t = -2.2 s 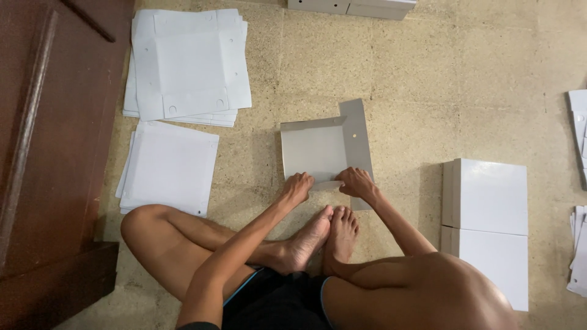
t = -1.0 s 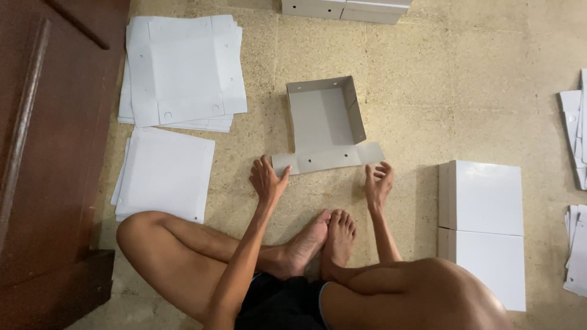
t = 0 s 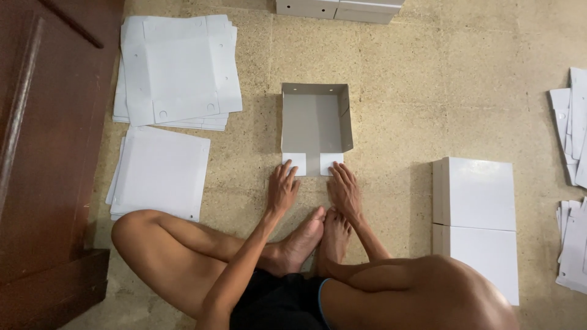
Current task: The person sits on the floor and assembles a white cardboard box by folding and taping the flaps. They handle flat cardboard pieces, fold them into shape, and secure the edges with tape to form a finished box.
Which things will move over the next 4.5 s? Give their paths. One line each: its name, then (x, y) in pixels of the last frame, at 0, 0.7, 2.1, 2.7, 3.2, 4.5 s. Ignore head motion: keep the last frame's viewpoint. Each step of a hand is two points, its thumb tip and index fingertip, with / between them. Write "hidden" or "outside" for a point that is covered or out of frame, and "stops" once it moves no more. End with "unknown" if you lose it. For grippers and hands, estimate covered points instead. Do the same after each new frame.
white cardboard box with gray interior: (315, 127) (317, 134) (315, 125) (314, 126) (315, 124) (316, 145)
left hand: (298, 180)/(297, 168) (292, 182)/(293, 171) (298, 151)/(299, 156) (298, 144)/(298, 149) (300, 151)/(309, 133) (310, 185)/(309, 168)
right hand: (329, 182)/(329, 168) (335, 184)/(330, 173) (332, 162)/(327, 156) (331, 152)/(326, 147) (329, 147)/(321, 135) (318, 185)/(321, 166)

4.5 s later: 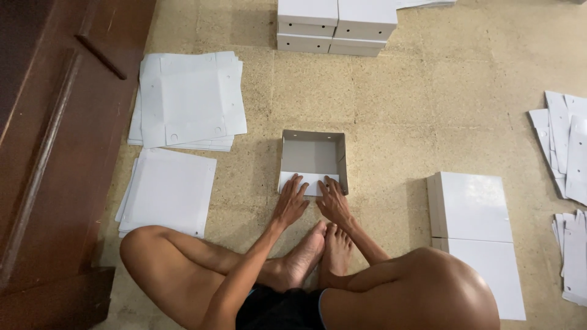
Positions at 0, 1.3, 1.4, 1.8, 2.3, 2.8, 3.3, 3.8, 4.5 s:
left hand: (309, 200)/(308, 184) (285, 187)/(279, 177) (285, 190)/(276, 176) (285, 192)/(281, 183) (283, 190)/(281, 180) stops
right hand: (317, 200)/(320, 182) (335, 189)/(341, 188) (337, 192)/(342, 191) (341, 195)/(341, 192) (341, 193)/(341, 193) (340, 192)/(342, 195) (339, 191)/(341, 192) stops

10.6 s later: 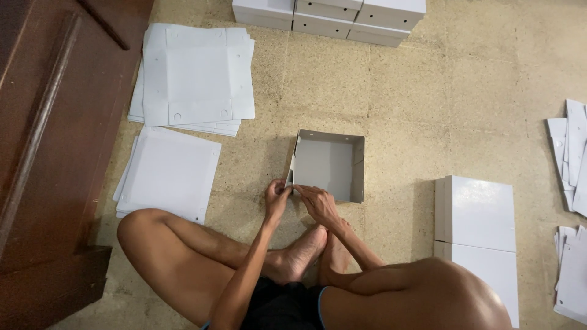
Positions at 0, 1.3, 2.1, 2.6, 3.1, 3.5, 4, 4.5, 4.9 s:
white cardboard box with gray interior: (327, 166) (329, 165) (327, 163) (313, 159) (312, 164) (310, 165) (311, 166) (308, 169) (308, 169)
left hand: (291, 187)/(288, 183) (297, 187)/(292, 186) (300, 190)/(294, 190) (298, 201)/(288, 198) (302, 203)/(300, 185) (306, 194)/(302, 197) (303, 194)/(299, 198) (284, 186)/(282, 190) (305, 218)/(298, 208)
right hand: (301, 194)/(293, 184) (302, 195)/(297, 186) (297, 204)/(302, 198) (312, 205)/(311, 201) (328, 204)/(322, 198) (319, 202)/(319, 203) (321, 203)/(320, 202) (323, 211)/(318, 198) (311, 206)/(313, 205)

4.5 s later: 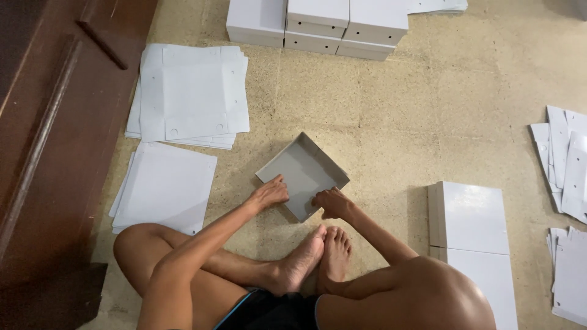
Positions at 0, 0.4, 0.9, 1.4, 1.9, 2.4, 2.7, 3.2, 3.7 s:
left hand: (280, 194)/(278, 199) (301, 225)/(294, 215) (300, 218)/(295, 220) (294, 207)/(287, 212) (293, 217)/(301, 190) (323, 210)/(305, 207) (314, 215)/(303, 204) (294, 221)/(285, 214) (293, 213)/(287, 220)
right hand: (319, 217)/(314, 205) (307, 213)/(309, 211) (321, 212)/(322, 209) (319, 215)/(321, 211) (309, 199)/(302, 189) (321, 201)/(320, 196) (324, 213)/(322, 203) (302, 221)/(304, 216) (318, 209)/(315, 209)

